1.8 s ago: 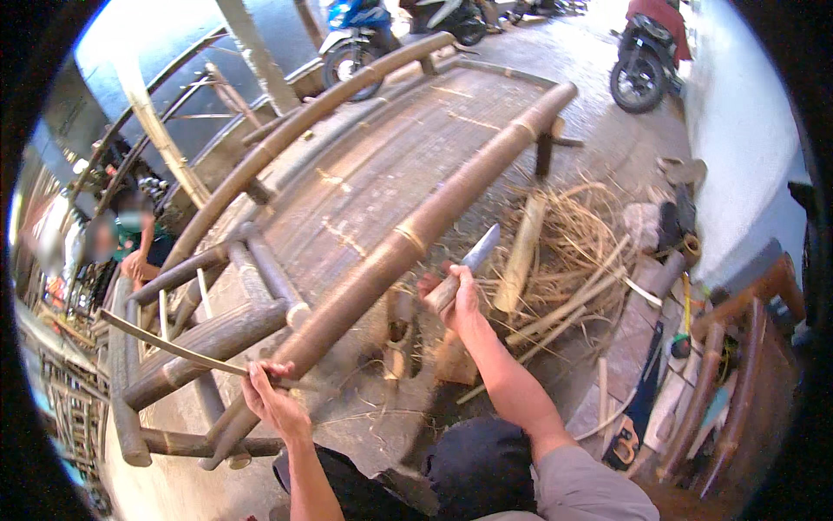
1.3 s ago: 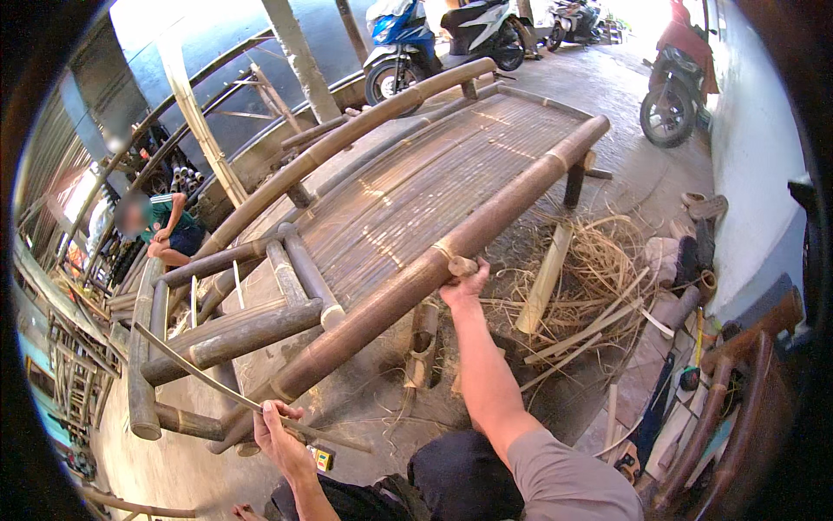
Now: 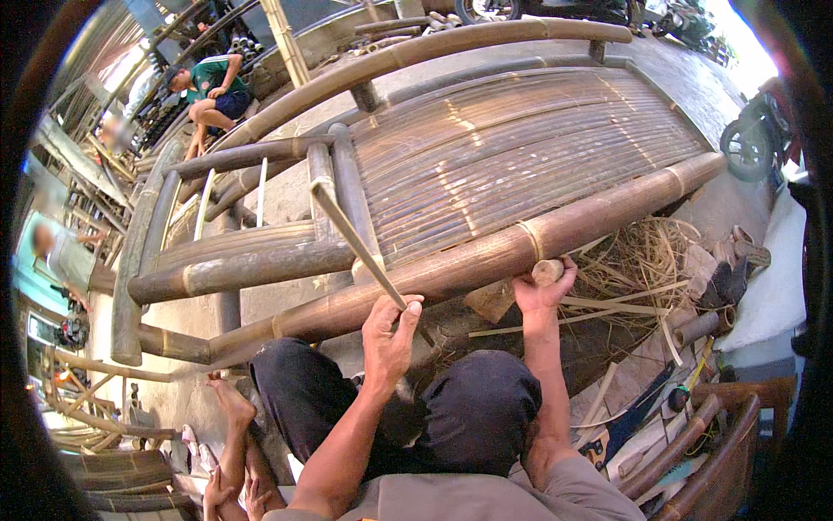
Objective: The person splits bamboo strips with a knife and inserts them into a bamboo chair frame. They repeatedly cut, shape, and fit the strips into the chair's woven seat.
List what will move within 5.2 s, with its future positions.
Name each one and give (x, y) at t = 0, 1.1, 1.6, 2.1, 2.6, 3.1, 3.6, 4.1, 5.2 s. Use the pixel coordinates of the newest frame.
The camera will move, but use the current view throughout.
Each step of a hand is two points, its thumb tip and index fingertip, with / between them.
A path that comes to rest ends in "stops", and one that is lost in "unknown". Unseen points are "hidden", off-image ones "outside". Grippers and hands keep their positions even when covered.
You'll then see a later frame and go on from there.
thin bamboo strip: (371, 263) (415, 329) (501, 356) (550, 329) (578, 306) (573, 288) (559, 311) (567, 334) (627, 328)
large knife with wooden handle: (552, 270) (565, 290) (602, 316) (633, 273) (574, 298) (599, 277) (657, 268) (647, 295) (667, 363)
long bamboo lounge chair frame: (436, 182) (497, 177) stops
left hand: (415, 306)/(416, 300) (451, 330)/(451, 324) (547, 345)/(554, 330) (545, 339)/(552, 331) (562, 318)/(553, 320) (558, 309)/(565, 297) (538, 336)/(544, 318) (523, 354)/(534, 335) (608, 342)/(611, 330)
right hand: (568, 254)/(550, 237) (548, 287)/(535, 276) (572, 316)/(576, 310) (602, 303)/(622, 290) (578, 332)/(591, 330) (610, 319)/(621, 314) (639, 306)/(647, 309) (646, 316)/(651, 321) (656, 379)/(645, 362)

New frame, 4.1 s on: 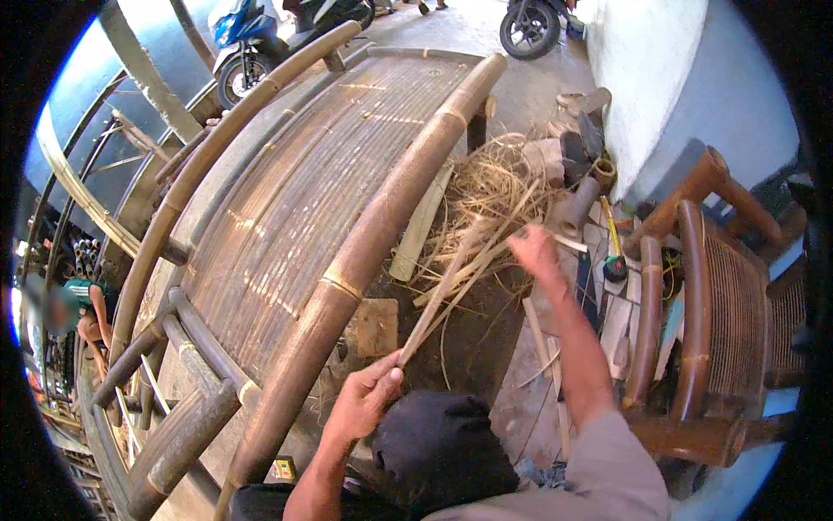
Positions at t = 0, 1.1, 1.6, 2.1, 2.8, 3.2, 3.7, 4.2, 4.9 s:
thin bamboo strip: (424, 319) (478, 269) (476, 281) (492, 301) (498, 303) (497, 289) (499, 284) (449, 299) (466, 273)
large knife with wooden handle: (492, 224) (536, 264) (531, 301) (511, 300) (515, 299) (519, 294) (499, 321) (481, 316) (448, 284)
left hand: (395, 365)/(399, 342) (471, 294)/(466, 283) (483, 300)/(478, 292) (495, 316)/(496, 302) (493, 319)/(500, 301) (486, 287)/(496, 263) (517, 242)/(532, 235) (427, 266)/(421, 245) (447, 310)/(459, 309)
right hand: (504, 240)/(516, 239) (533, 287)/(517, 281) (535, 318)/(516, 316) (525, 312)/(505, 348) (529, 316)/(511, 355) (532, 311)/(518, 349) (501, 328)/(498, 313) (478, 324)/(497, 283) (480, 304)/(501, 296)

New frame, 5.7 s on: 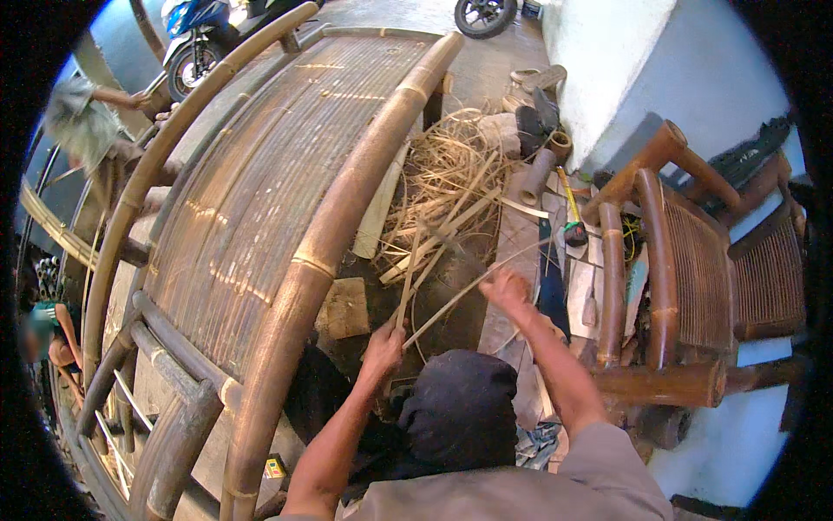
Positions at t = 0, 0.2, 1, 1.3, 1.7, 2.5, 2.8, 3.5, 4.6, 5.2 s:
thin bamboo strip: (405, 300) (420, 297) (388, 315) (408, 298) (416, 348) (415, 323) (415, 329) (372, 354) (410, 340) (397, 343)
large knife with wooden handle: (462, 255) (405, 307) (400, 316) (398, 320) (455, 265) (433, 288) (448, 266) (467, 256) (464, 266) (418, 282)
left hand: (399, 330)/(403, 333) (418, 316)/(419, 326) (383, 357)/(391, 350) (403, 326)/(410, 322) (399, 392)/(409, 379) (403, 357)/(405, 348) (391, 405)/(399, 394) (417, 315)/(413, 295) (398, 376)/(400, 367) (405, 338)/(413, 328)
right hand: (477, 285)/(492, 280) (438, 324)/(454, 319) (454, 302)/(464, 295) (431, 331)/(439, 322) (477, 287)/(487, 281) (457, 304)/(468, 298) (487, 284)/(498, 278) (447, 269)/(443, 278) (484, 282)/(493, 282) (458, 291)/(467, 287)

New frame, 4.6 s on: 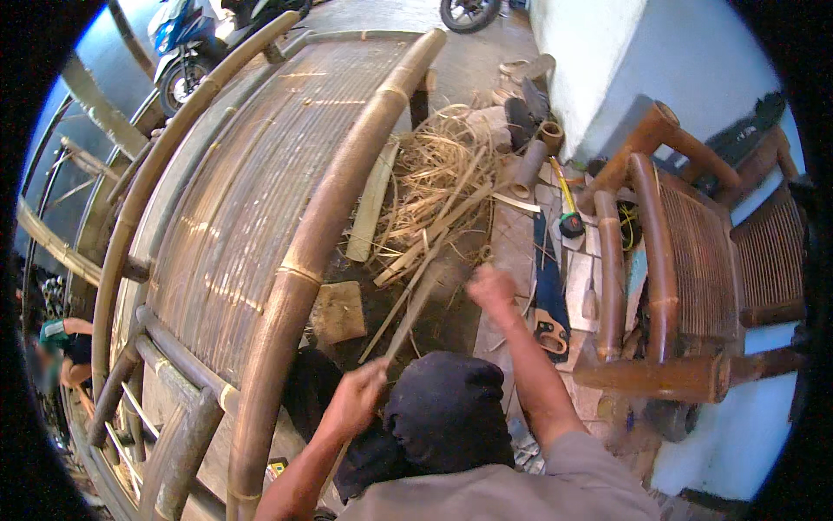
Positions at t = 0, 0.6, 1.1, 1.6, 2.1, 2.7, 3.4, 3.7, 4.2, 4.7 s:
thin bamboo strip: (397, 341) (384, 345) (235, 334) (169, 380) (174, 486) (145, 461) (125, 448) (154, 457) (158, 432) (173, 444)
large knife with wooden handle: (456, 264) (408, 282) (418, 210) (278, 229) (291, 227) (291, 228) (295, 228) (299, 227) (308, 217) (307, 213)
left hand: (385, 378)/(389, 369) (390, 340)/(401, 330) (266, 325)/(285, 304) (201, 449)/(186, 428) (175, 495)/(173, 495) (147, 459)/(142, 462) (143, 440)/(129, 452) (170, 435)/(158, 449) (131, 429)/(124, 436) (147, 449)/(135, 451)
right hand: (476, 279)/(487, 279) (449, 290)/(459, 286) (427, 253)/(439, 255) (319, 232)/(326, 216) (329, 231)/(325, 207) (330, 231)/(325, 209) (332, 231)/(330, 208) (339, 232)/(333, 208) (348, 224)/(339, 203) (347, 223)/(339, 202)

